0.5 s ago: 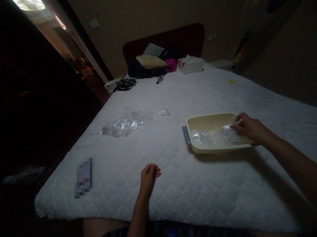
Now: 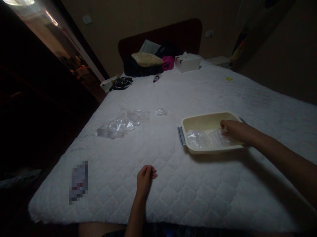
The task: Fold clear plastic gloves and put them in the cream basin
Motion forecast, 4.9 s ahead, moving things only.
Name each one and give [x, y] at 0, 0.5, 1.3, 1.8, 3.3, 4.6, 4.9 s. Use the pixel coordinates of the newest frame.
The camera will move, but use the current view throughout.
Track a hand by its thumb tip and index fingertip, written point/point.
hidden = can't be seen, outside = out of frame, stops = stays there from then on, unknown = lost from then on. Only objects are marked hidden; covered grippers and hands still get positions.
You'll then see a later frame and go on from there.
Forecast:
folded clear plastic glove: [225, 134] [216, 138] [214, 139] hidden hidden hidden hidden
clear plastic glove: hidden hidden hidden hidden [111, 137] [147, 175] [155, 167]
left hand: [151, 165]/[153, 169] [152, 165]/[154, 168] [151, 165]/[154, 169] [149, 168]/[153, 171] [120, 143]/[121, 143] [142, 171]/[139, 170] [129, 168]/[137, 166]
right hand: [224, 132]/[223, 130] [221, 140]/[218, 137] [221, 138]/[220, 139] [152, 154]/[151, 149] [151, 157]/[149, 153] [146, 170]/[150, 169] [158, 159]/[161, 157]

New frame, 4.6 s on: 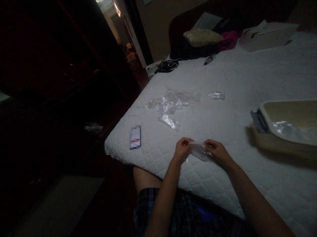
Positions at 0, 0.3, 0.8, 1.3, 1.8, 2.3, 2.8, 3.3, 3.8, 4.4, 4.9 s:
clear plastic glove: [199, 151] [209, 147] [199, 150] [199, 145] [193, 147] [201, 144] [210, 171] [200, 166] [194, 161] [188, 159] [191, 161]
left hand: [194, 145]/[190, 144] [183, 138]/[189, 140] [196, 147]/[195, 146] [192, 142]/[191, 146] [183, 136]/[188, 140] [184, 139]/[186, 140] [184, 137]/[189, 142] [192, 142]/[195, 147] [186, 141]/[188, 141] [179, 138]/[183, 137] [182, 138]/[186, 141]
right hand: [201, 145]/[203, 147] [216, 139]/[217, 139] [204, 143]/[205, 144] [212, 139]/[214, 141] [205, 145]/[204, 145] [214, 138]/[215, 137] [217, 150]/[214, 152] [201, 143]/[201, 144] [207, 138]/[201, 139] [208, 139]/[201, 135] [201, 148]/[202, 147]

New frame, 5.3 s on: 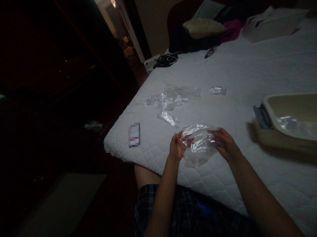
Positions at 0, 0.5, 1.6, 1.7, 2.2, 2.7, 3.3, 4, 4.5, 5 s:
clear plastic glove: [198, 144] [200, 146] [204, 145] [203, 145] [203, 146] [203, 146] [207, 146] [205, 143] stops
left hand: [177, 133]/[184, 132] [190, 143]/[184, 128] [195, 142]/[190, 130] [195, 143]/[189, 131] [185, 138]/[186, 132] [192, 139]/[192, 129] [192, 138]/[191, 129] [181, 143]/[186, 137] [183, 138]/[188, 133] [175, 153]/[183, 151]
right hand: [213, 133]/[215, 132] [212, 129]/[208, 132] [210, 126]/[210, 123] [209, 126]/[210, 121] [211, 124]/[213, 112] [208, 133]/[207, 123] [222, 123]/[219, 123] [185, 165]/[184, 166] [184, 171]/[182, 165] [186, 163]/[185, 166]

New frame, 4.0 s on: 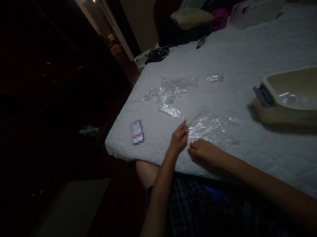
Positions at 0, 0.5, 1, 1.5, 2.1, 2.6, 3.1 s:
left hand: [187, 133]/[191, 126] [187, 128]/[192, 123] [182, 143]/[190, 141] [189, 146]/[193, 143] [192, 144]/[192, 145] [194, 142]/[192, 139] [196, 143]/[196, 141]
right hand: [194, 154]/[193, 155] [193, 159]/[191, 154] [195, 151]/[194, 154] [196, 150]/[192, 150] [200, 139]/[198, 136] [201, 140]/[199, 141] [200, 137]/[198, 138]

